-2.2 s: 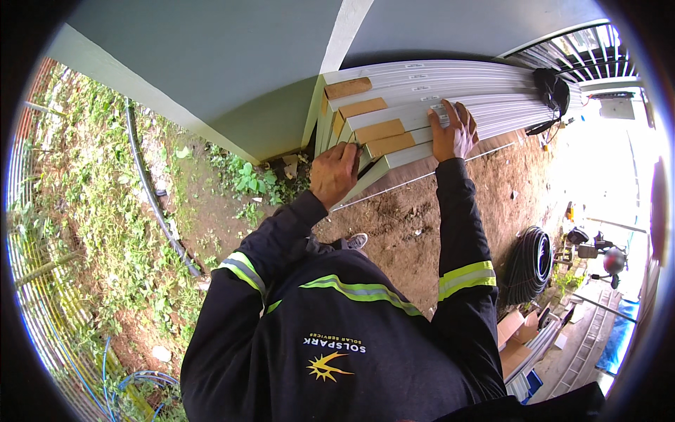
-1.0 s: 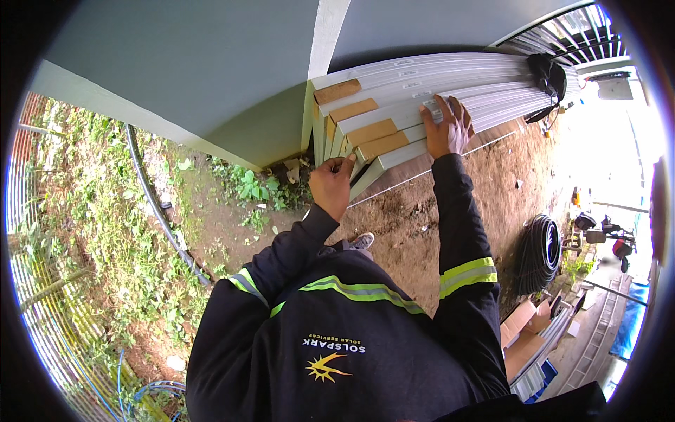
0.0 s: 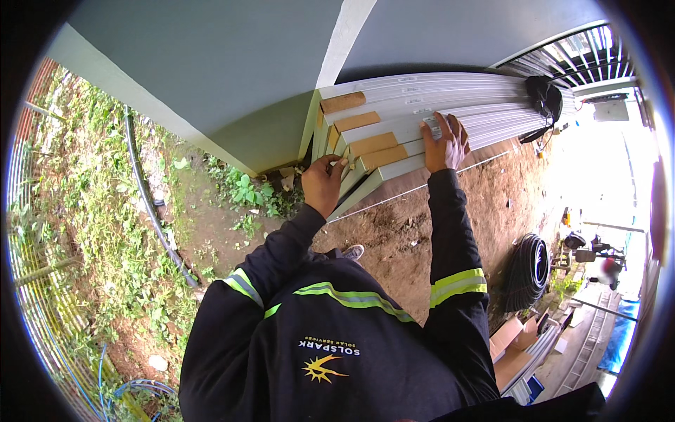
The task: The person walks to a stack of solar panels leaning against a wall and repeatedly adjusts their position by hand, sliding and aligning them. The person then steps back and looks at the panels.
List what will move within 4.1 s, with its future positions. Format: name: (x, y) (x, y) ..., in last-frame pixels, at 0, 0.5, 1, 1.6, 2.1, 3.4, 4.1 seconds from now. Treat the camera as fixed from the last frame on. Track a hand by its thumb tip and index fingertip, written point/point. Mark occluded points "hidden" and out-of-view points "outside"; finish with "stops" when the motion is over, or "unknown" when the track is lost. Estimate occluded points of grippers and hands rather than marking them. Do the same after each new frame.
left hand: (343, 161)/(338, 161) (343, 155)/(337, 149) (344, 148)/(342, 149) (338, 156)/(336, 161) (320, 186)/(317, 184) (263, 185)/(265, 193) (312, 131)/(313, 131)

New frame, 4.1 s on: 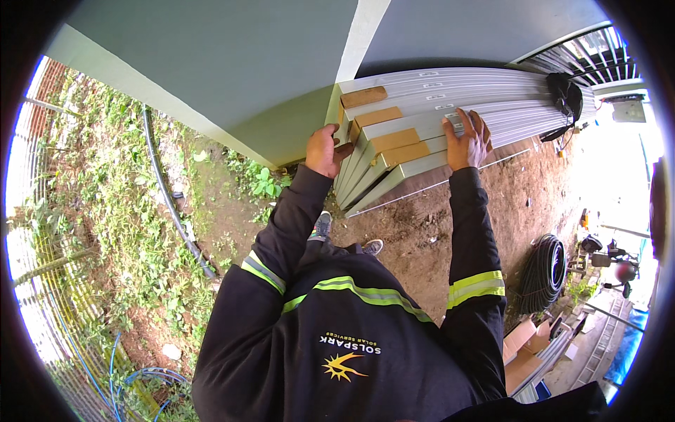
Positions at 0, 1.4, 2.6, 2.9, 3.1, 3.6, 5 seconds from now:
torn piece of brown tape: (353, 132) (354, 132) (353, 133) (325, 119) (312, 153) hidden hidden
left hand: (332, 125)/(334, 125) (348, 136)/(342, 134) (346, 139)/(343, 133) (320, 125)/(321, 113) (305, 137)/(306, 132) (355, 145)/(351, 139) (348, 143)/(345, 142)

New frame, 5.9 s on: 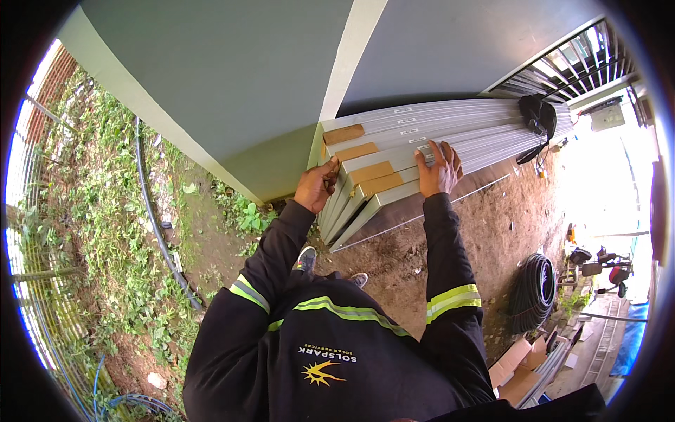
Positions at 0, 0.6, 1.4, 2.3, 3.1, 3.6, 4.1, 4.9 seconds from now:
left hand: (334, 158)/(332, 164) (335, 159)/(327, 169) (333, 161)/(334, 171) (322, 191)/(322, 193) (334, 163)/(334, 172) (328, 178)/(328, 180) (321, 167)/(328, 171) (318, 169)/(321, 170)

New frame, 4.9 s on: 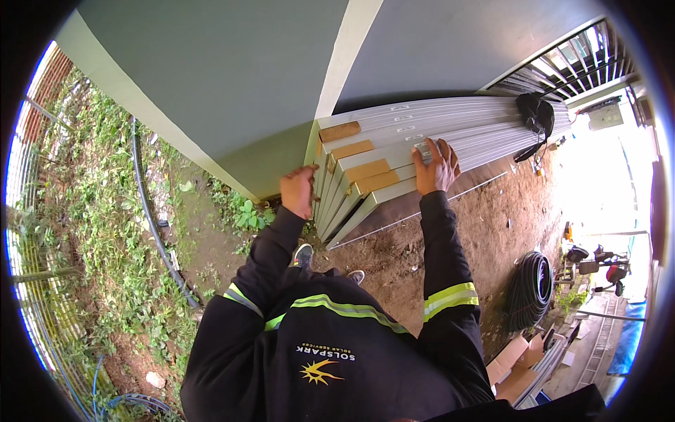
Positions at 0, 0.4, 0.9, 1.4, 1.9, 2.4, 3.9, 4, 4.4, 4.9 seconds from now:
left hand: (314, 166)/(318, 167) (329, 169)/(330, 171) (293, 148)/(291, 154) (319, 166)/(320, 167) (320, 160)/(322, 162) (312, 161)/(312, 159) (324, 169)/(319, 168) (324, 170)/(320, 167) (324, 163)/(320, 162) (322, 167)/(323, 167)

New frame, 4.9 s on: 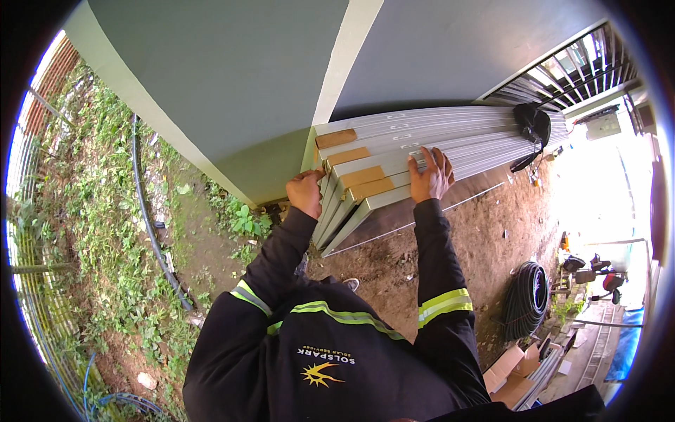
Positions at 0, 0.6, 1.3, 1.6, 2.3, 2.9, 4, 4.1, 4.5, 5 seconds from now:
left hand: (318, 173)/(319, 173) (320, 169)/(317, 168) (322, 173)/(318, 170) (324, 171)/(315, 168) (313, 170)/(312, 174) (325, 166)/(321, 170) (323, 169)/(320, 173) (322, 169)/(320, 172) (322, 158)/(321, 164) (310, 175)/(310, 176)

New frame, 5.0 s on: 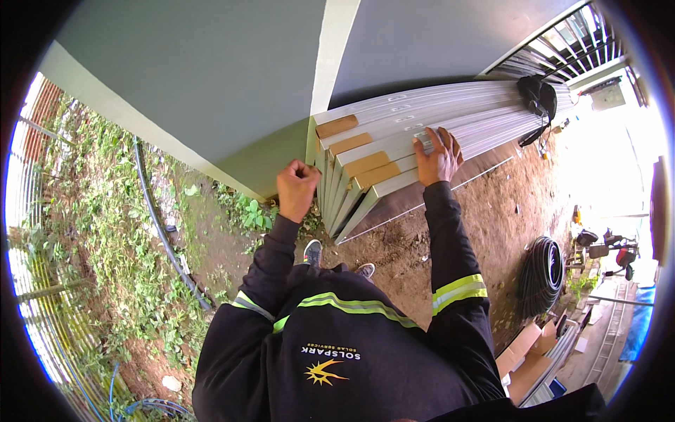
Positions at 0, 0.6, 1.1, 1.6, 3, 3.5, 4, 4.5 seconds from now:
strip of brown tape: (317, 142) (317, 142) (317, 142) (317, 142) (317, 142) (313, 149) (295, 142) hidden
left hand: (313, 166)/(314, 167) (332, 166)/(329, 164) (300, 133)/(303, 144) (300, 163)/(298, 156) (297, 129)/(300, 134) (307, 149)/(308, 147) (283, 138)/(283, 127) (318, 145)/(318, 143)

